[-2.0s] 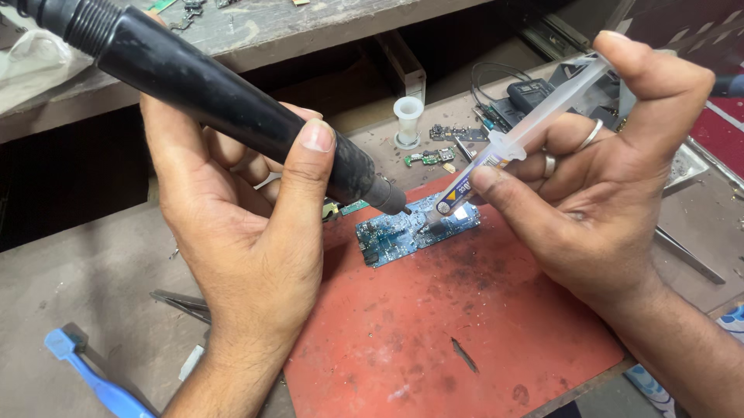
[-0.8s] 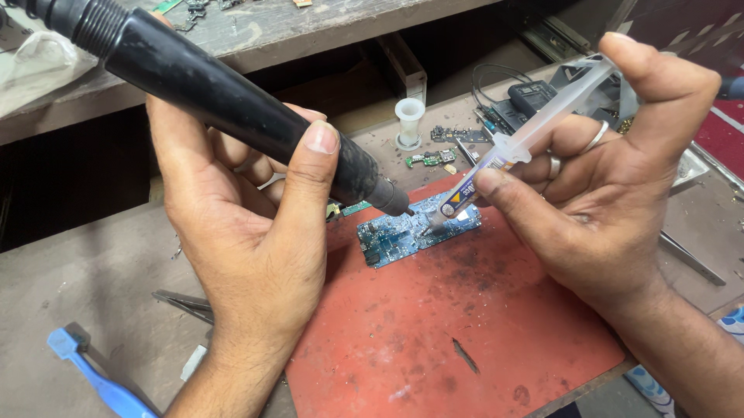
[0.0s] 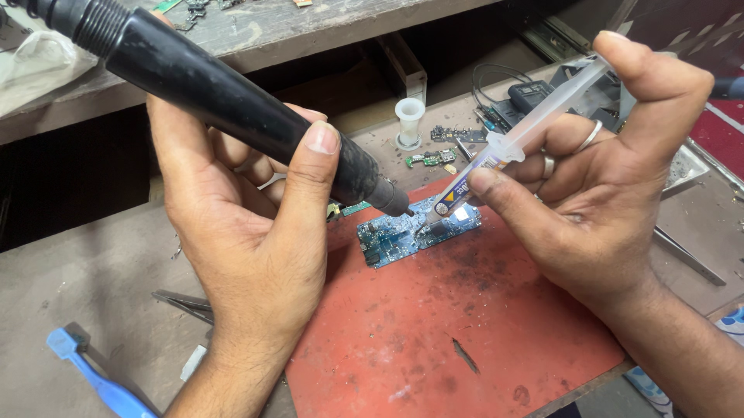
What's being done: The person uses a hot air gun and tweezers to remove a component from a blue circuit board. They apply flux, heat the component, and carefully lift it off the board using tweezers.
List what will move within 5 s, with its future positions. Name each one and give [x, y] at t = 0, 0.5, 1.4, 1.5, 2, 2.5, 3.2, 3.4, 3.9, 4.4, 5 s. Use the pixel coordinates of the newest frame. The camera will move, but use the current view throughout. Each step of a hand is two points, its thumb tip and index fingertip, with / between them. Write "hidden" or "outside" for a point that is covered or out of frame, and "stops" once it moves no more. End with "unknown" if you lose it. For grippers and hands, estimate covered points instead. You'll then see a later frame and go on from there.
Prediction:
black hot air gun: [226, 101] [229, 99] [223, 97] [224, 98] [226, 99] [223, 95] [224, 94] [223, 82] [339, 25] outside [487, 24]
flux syringe with purple label: [505, 147] [504, 147] [561, 101] [599, 58] [523, 119] [507, 177] [515, 171] stops
blue-grey soldering iron: [730, 88] [730, 88] [730, 88] [730, 88] [730, 88] [730, 88] [730, 88] outside outside outside outside
left hand: [327, 126]/[220, 51] [326, 130]/[198, 42] [320, 128]/[230, 56] [320, 128]/[228, 52] [327, 126]/[227, 47] [325, 128]/[199, 34] [327, 117]/[149, 23] [336, 120]/[166, 33] [420, 58]/[367, 36] [627, 48]/outside [579, 81]/[521, 28]
right hand: [492, 169]/[606, 53] [491, 171]/[606, 46] [538, 123]/[658, 36] [567, 93]/[600, 59] [524, 147]/[526, 107] [517, 176]/[527, 127] [731, 96]/outside [738, 62]/outside outside outside [741, 101]/[740, 86]

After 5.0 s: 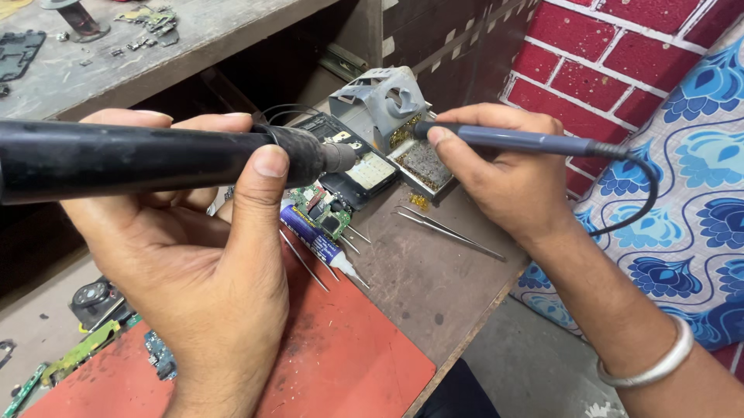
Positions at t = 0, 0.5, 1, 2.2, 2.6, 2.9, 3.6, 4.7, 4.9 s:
black hot air gun: [122, 160] [105, 164] [101, 163] [75, 170] [70, 168] [68, 168] [60, 170] stops
blue-grey soldering iron: [511, 139] [504, 143] [498, 144] [489, 149] [492, 143] [491, 148] [486, 152] [490, 153] [490, 158]
left hand: [271, 171]/[167, 152] [263, 169]/[153, 157] [262, 166]/[149, 153] [219, 154]/[84, 140] [216, 168]/[72, 155] [213, 172]/[65, 147] [224, 161]/[73, 144] [234, 163]/[106, 149] [239, 159]/[115, 150]
right hand: [437, 133]/[436, 120] [436, 140]/[432, 131] [431, 138]/[430, 127] [430, 140]/[429, 129] [434, 142]/[430, 135] [429, 142]/[427, 131] [435, 141]/[432, 126] [435, 139]/[433, 136] [433, 145]/[433, 137]

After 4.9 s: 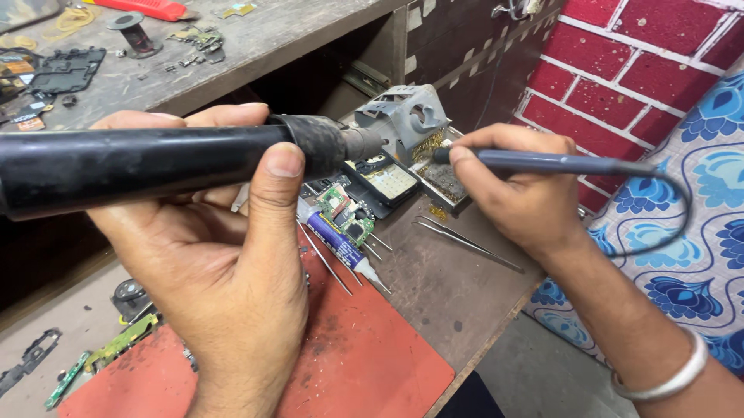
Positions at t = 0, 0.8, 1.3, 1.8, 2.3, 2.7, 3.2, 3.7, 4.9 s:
black hot air gun: [137, 165] [150, 165] [154, 150] [109, 159] outside outside outside outside outside
blue-grey soldering iron: [530, 161] [525, 159] [538, 152] [608, 167] [418, 281] [352, 291] [328, 316] [321, 324] [317, 322]
left hand: [289, 159]/[183, 147] [291, 161]/[187, 146] [294, 161]/[189, 142] [184, 162]/[166, 160] [57, 281]/outside [49, 292]/outside [22, 335]/outside [18, 346]/outside [16, 349]/outside
right hand: [459, 152]/[458, 144] [462, 146]/[461, 140] [471, 145]/[466, 141] [559, 155]/[525, 118] [337, 292]/[334, 264] [284, 314]/[286, 292] [259, 337]/[264, 319] [255, 340]/[257, 329] [251, 343]/[254, 331]

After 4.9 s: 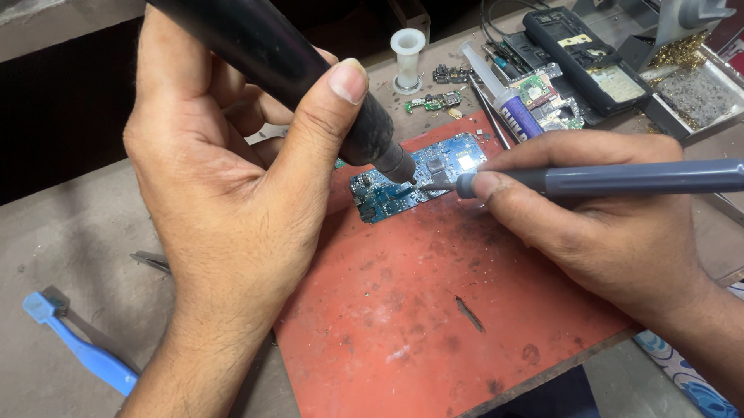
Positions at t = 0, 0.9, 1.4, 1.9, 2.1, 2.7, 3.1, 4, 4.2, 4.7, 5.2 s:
left hand: [346, 63]/outside [345, 68]/[273, 16] [347, 71]/[268, 7] [344, 79]/[273, 18] [351, 66]/[276, 17] [347, 71]/outside [351, 77]/[278, 6] [355, 72]/outside [351, 81]/outside [353, 77]/[281, 10] [347, 87]/[278, 20]

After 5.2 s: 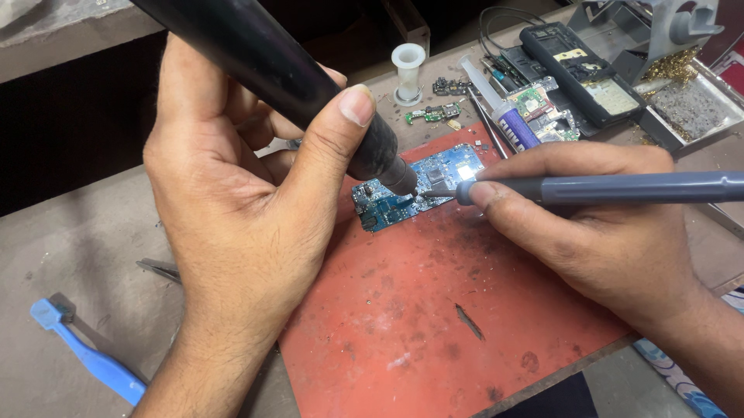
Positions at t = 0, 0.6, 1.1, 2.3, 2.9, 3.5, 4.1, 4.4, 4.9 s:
blue-grey soldering iron: [591, 189] [593, 191] [593, 191] [597, 190] [605, 189] [603, 189] [636, 169] [659, 178] [678, 181]
left hand: [348, 102]/[282, 39] [351, 89]/[278, 14] [351, 87]/[277, 10] [355, 95]/[282, 20] [352, 94]/[284, 20] [350, 93]/[281, 18] [356, 90]/[269, 2] [357, 92]/[269, 4] [351, 101]/[275, 29]
right hand: [489, 195]/[488, 178] [492, 196]/[489, 183] [490, 197]/[489, 181] [493, 193]/[493, 184] [502, 186]/[498, 173] [501, 187]/[498, 174] [533, 133]/[534, 134] [564, 141]/[566, 152] [598, 140]/[597, 169]

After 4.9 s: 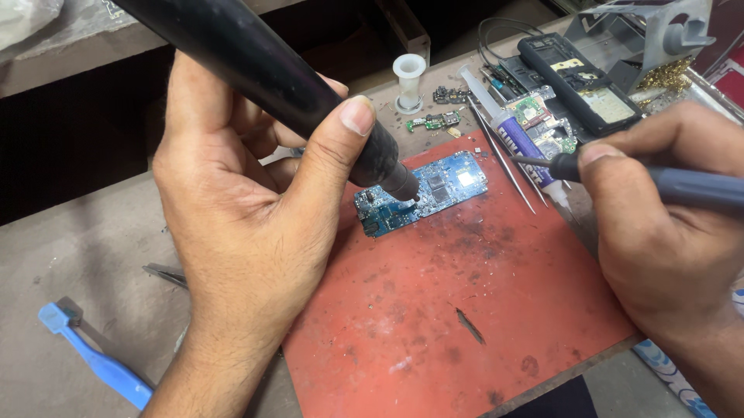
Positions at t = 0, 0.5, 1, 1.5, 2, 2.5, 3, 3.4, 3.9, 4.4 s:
blue-grey soldering iron: [674, 186] [661, 171] [612, 209] [597, 208] [586, 213] [586, 212] [583, 215] [581, 215] [587, 214] [589, 215]
left hand: [354, 110]/[281, 41] [364, 101]/[287, 25] [355, 101]/[291, 40] [353, 100]/[287, 36] [355, 101]/[283, 25] [355, 103]/[284, 30] [354, 105]/[290, 48] [349, 117]/[289, 61] [356, 104]/[296, 62] [358, 104]/[298, 61]
right hand: [596, 145]/[595, 174] [583, 129]/[581, 181] [498, 203]/[493, 173] [489, 210]/[491, 193] [481, 218]/[480, 197] [481, 216]/[480, 196] [479, 221]/[480, 198] [476, 221]/[476, 194] [480, 219]/[479, 199] [482, 219]/[481, 202]

